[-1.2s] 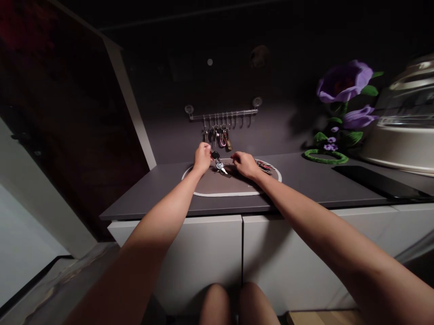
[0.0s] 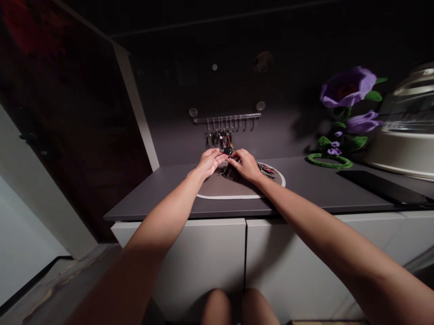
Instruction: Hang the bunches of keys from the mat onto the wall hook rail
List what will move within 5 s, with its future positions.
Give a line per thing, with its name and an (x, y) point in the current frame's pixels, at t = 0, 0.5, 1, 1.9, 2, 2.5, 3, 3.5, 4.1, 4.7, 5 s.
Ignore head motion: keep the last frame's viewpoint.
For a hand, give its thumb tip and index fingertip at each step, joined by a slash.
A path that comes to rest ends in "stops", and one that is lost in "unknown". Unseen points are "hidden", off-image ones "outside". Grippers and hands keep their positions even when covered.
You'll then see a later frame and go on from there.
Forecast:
key bunch with black fob and strap: (229, 156) (232, 156) (233, 154) (242, 157) (242, 156) (246, 139) (242, 137) (241, 141) (240, 142) stops
left hand: (219, 149)/(219, 150) (221, 148)/(220, 149) (221, 148)/(220, 150) (232, 159)/(231, 162) (234, 160)/(232, 163) (228, 157)/(227, 163) (226, 156)/(226, 163) (225, 156)/(225, 162) (224, 156)/(224, 162) (225, 163)/(227, 162) (227, 166)/(231, 163)
right hand: (228, 159)/(231, 159) (233, 155)/(234, 154) (237, 152)/(235, 153) (244, 143)/(242, 148) (244, 140)/(242, 146) (244, 122)/(245, 131) (241, 121)/(240, 126) (241, 125)/(239, 130) (241, 129)/(240, 130) (238, 145)/(236, 143) (238, 163)/(234, 161)

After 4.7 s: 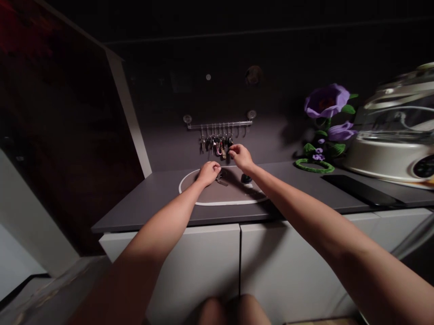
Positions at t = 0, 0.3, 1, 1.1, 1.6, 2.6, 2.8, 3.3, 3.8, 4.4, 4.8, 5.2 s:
small metal key bunch: (220, 179) (220, 179) (220, 179) (220, 179) (221, 171) (225, 170) (226, 168) (236, 157) (239, 142) stops
left hand: (219, 168)/(220, 167) (221, 171)/(224, 168) (220, 170)/(222, 172) (220, 169)/(221, 170) (221, 163)/(220, 164) (222, 162)/(221, 160) (224, 162)/(223, 160) (225, 167)/(227, 171) stops
right hand: (231, 152)/(229, 149) (231, 168)/(227, 167) (230, 173)/(228, 173) (230, 173)/(227, 173) (226, 165)/(224, 166) (226, 161)/(227, 162) (229, 160)/(229, 161) (239, 150)/(240, 151) (241, 134)/(241, 134) (237, 134)/(237, 135) (237, 138)/(238, 139) (240, 140)/(240, 142)

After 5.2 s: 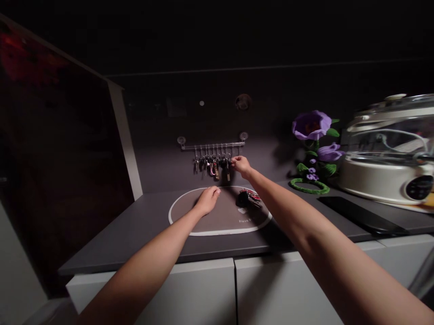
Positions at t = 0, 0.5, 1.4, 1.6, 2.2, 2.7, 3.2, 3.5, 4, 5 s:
key bunch with black and green pouch: (245, 200) (245, 200) (246, 198) (246, 198) (237, 193) (232, 189) (232, 188) (233, 190) (240, 193) (238, 197)
left hand: (218, 191)/(220, 195) (223, 194)/(222, 191) (245, 201)/(242, 200) (241, 198)/(240, 199) (231, 185)/(231, 193) (226, 182)/(228, 187) (227, 183)/(230, 186) (226, 184)/(228, 186) (235, 188)/(235, 190) (237, 181)/(237, 182)
right hand: (232, 161)/(232, 162) (241, 176)/(241, 176) (249, 189)/(245, 187) (249, 189)/(245, 187) (247, 189)/(243, 188) (241, 191)/(242, 188) (240, 192)/(239, 192) (243, 186)/(242, 187) (249, 178)/(246, 180) (243, 183)/(242, 184)

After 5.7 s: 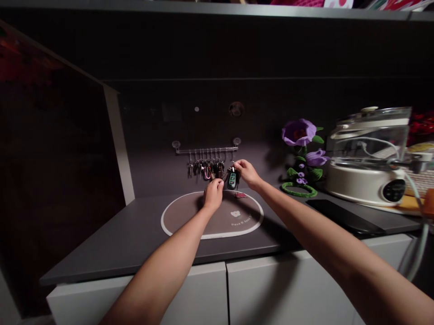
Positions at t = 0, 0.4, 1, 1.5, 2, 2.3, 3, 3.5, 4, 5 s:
key bunch with black and green pouch: (232, 179) (230, 167) (228, 168) stops
key bunch with red tag: (241, 195) (241, 195) (241, 195) (241, 195) (241, 195) (241, 195) (241, 195) (233, 198) (230, 196) (231, 190)
left hand: (222, 182)/(224, 183) (220, 183)/(224, 186) (220, 184)/(223, 187) (220, 184)/(224, 188) (223, 187)/(226, 189) (226, 191)/(228, 192) (227, 196)/(229, 196) (226, 193)/(228, 192) (227, 190)/(229, 191) (230, 187)/(230, 187)
right hand: (233, 162)/(235, 166) (232, 154)/(231, 158) (231, 154)/(230, 159) (230, 158)/(229, 161) (236, 165)/(236, 160) (239, 183)/(238, 182) (236, 194)/(235, 194) (234, 193)/(232, 194) (231, 189)/(229, 190) (231, 184)/(233, 185)

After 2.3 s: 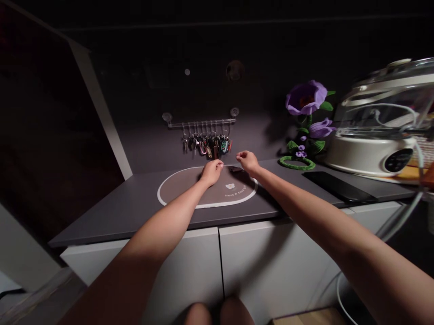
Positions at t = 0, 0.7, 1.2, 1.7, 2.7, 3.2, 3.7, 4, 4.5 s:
key bunch with red tag: (237, 169) (237, 169) (229, 172) (225, 169) (226, 163) (235, 141) (234, 135) (235, 137) (230, 140)
left hand: (222, 166)/(225, 167) (224, 170)/(226, 170) (222, 167)/(225, 166) (223, 165)/(226, 166) (226, 161)/(226, 162) (225, 164)/(225, 170) (225, 165)/(225, 171) (224, 165)/(224, 170) (227, 167)/(220, 153)
right hand: (237, 157)/(236, 157) (234, 168)/(232, 168) (230, 167)/(230, 168) (227, 163)/(225, 164) (227, 158)/(230, 159) (234, 134)/(238, 140) (235, 130)/(234, 131) (234, 133)/(234, 135) unknown

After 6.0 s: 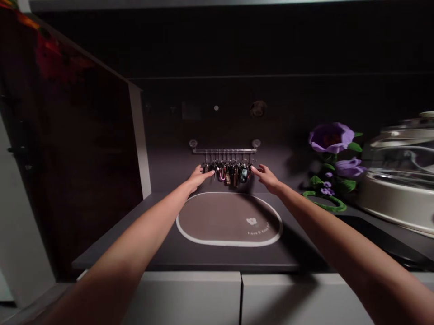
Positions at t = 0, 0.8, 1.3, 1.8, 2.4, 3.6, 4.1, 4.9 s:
key bunch with black and green pouch: (243, 174) (240, 171) (236, 149) (240, 171) (244, 203) stops
key bunch with pink loop: (221, 174) (224, 175) (223, 150) (218, 174) (209, 211) (209, 211) (209, 211) hidden
key bunch with brown tag: (228, 178) (231, 180) (229, 159) (225, 180) (220, 213) hidden hidden hidden
left hand: (215, 172)/(206, 166) (213, 159)/(221, 161) (215, 147)/(222, 142) unknown
right hand: (251, 167)/(257, 164) (247, 161)/(244, 160) (244, 148)/(243, 144) unknown

